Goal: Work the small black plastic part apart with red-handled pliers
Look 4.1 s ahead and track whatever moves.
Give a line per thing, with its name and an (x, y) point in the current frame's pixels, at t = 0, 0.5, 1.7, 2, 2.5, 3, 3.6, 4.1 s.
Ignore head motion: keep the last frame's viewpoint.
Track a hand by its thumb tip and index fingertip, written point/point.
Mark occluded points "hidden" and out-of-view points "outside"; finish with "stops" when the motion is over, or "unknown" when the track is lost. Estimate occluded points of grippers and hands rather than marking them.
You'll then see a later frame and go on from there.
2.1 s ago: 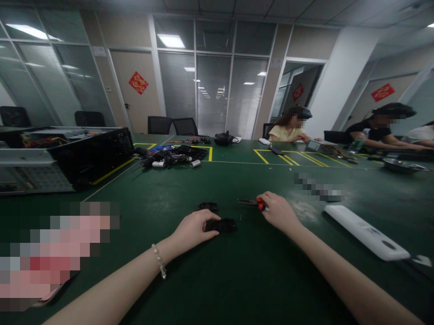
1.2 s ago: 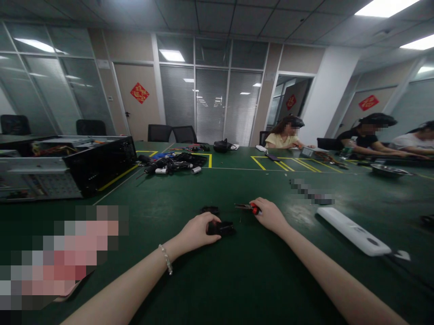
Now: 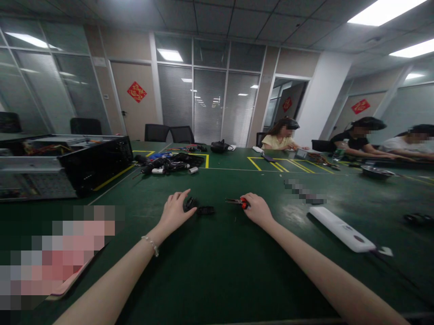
left hand: (195, 208)/(190, 190) (209, 218)/(211, 212) (223, 202)/(221, 203) (204, 198)/(203, 199) (229, 204)/(226, 202) (227, 201)/(225, 202) (204, 196)/(203, 195) (207, 216)/(207, 204)

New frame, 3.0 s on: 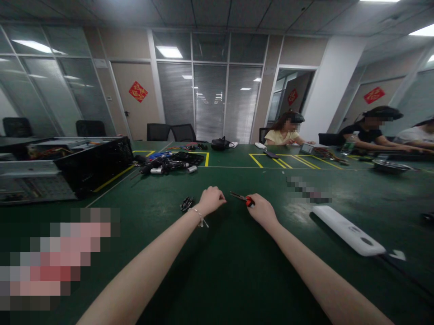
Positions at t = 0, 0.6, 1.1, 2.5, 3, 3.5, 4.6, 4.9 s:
red-handled pliers: (247, 200) (241, 205) (240, 206) (232, 215) stops
small black plastic part: (202, 212) (202, 212) (202, 211) (211, 220) stops
left hand: (224, 201)/(222, 202) (200, 196)/(199, 195) (203, 217)/(203, 205) (215, 227)/(218, 215) (215, 229)/(220, 217) (217, 230)/(216, 217) stops
right hand: (250, 205)/(247, 199) (245, 209)/(241, 201) (245, 210)/(242, 204) (240, 214)/(233, 210) (239, 215)/(232, 211) (239, 215)/(233, 210) (241, 215)/(235, 212) (240, 215)/(235, 213)

